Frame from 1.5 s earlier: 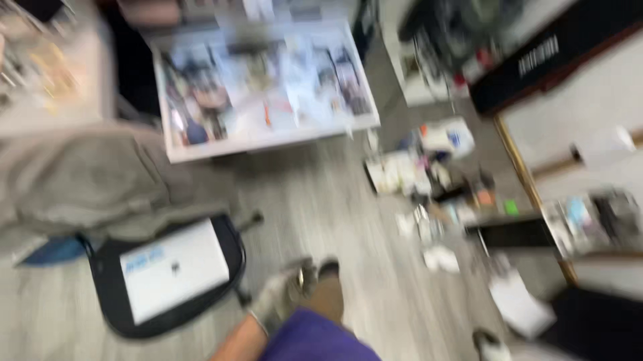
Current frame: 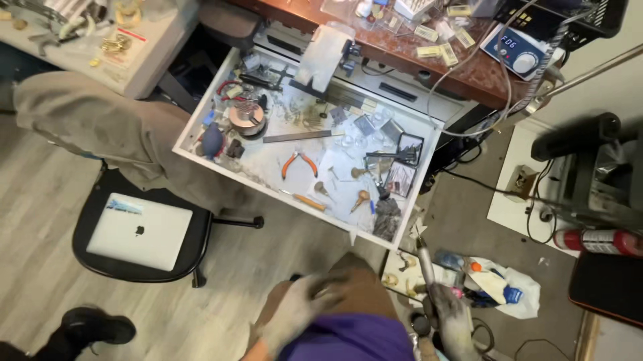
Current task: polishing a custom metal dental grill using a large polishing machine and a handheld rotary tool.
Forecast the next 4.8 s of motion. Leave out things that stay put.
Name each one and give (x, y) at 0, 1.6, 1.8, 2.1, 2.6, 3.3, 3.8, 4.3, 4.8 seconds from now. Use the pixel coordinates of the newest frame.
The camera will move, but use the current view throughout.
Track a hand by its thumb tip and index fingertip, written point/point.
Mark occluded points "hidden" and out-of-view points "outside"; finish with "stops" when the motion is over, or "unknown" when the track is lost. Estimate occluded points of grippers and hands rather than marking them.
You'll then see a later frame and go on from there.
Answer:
gray handheld rotary tool: (426, 265) (377, 224) (381, 231) (379, 205) (412, 210) (443, 192) (328, 267) outside outside
yellow polishing disc on mandrel: hidden hidden hidden hidden hidden (354, 154) (209, 319) outside outside
left hand: (331, 292)/(337, 277) (342, 207)/(353, 217) (345, 217)/(346, 238) (343, 216)/(338, 196) (359, 166)/(358, 165) (354, 155)/(350, 155) (218, 328)/(205, 335) outside outside
right hand: (429, 290)/(417, 292) (386, 227)/(374, 245) (398, 209)/(382, 211) (402, 193)/(382, 191) (431, 210)/(422, 205) (453, 183)/(443, 191) (327, 279)/(289, 243) outside outside

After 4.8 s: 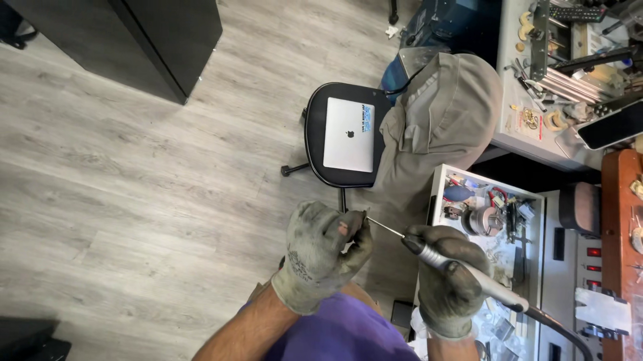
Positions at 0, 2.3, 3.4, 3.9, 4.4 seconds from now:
metal dental grill: hidden hidden (596, 313) outside outside
gray handheld rotary tool: (464, 272) outside outside outside outside
yellow polishing disc on mandrel: (366, 218) outside outside outside outside
left hand: (362, 223)/(358, 232) (354, 331)/(351, 341) (597, 305)/(596, 317) outside outside
right hand: (454, 272)/(443, 253) outside (580, 360)/outside outside outside

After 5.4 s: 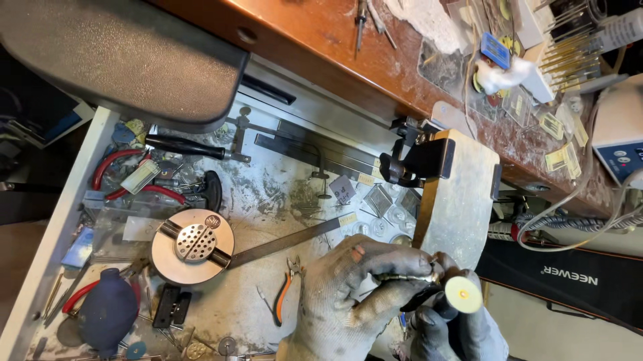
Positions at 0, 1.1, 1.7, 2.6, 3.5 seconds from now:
metal dental grill: (414, 277) (407, 275) (404, 273) stops
yellow polishing disc on mandrel: (463, 294) (449, 288) (449, 287) (448, 289) (447, 293)
left hand: (404, 268)/(415, 262) (410, 278)/(415, 262) stops
right hand: (430, 309)/(457, 286) (417, 303)/(443, 261) (415, 301)/(444, 259) (415, 313)/(443, 263) (416, 310)/(444, 265)

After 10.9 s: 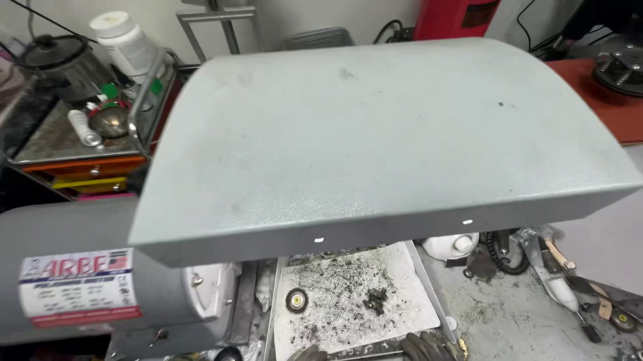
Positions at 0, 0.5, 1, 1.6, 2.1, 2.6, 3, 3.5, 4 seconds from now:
metal dental grill: hidden outside (346, 319) (355, 311) (353, 305) (352, 306) (335, 317) (340, 270) (342, 255)
dark lump of polishing compound: (376, 299) (376, 299) (369, 286) (357, 252) (354, 241) (351, 243) (357, 290) (347, 300) (347, 300)
right hand: (400, 353)/(402, 354) outside/(398, 358) (358, 325)/(370, 299) (364, 259)/(343, 254) (358, 254)/(341, 240) (355, 258)/(336, 265) (346, 315)/(353, 286) (343, 275)/(344, 259) (349, 257)/(353, 245)

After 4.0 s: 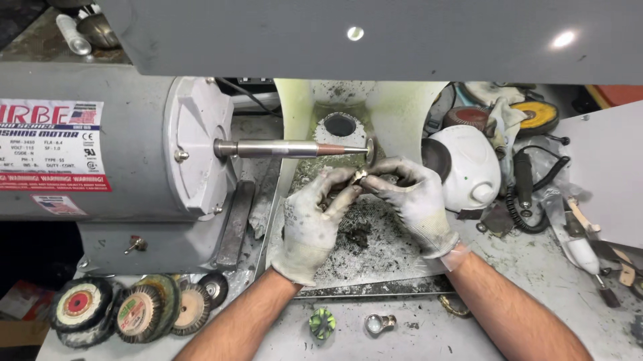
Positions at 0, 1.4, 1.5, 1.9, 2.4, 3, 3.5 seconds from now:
left hand: (361, 186)/(355, 172) (349, 173)/(347, 163) (350, 171)/(347, 161) (350, 167)/(345, 163) (348, 171)/(345, 165) (345, 180)/(344, 168) (346, 184)/(346, 175)

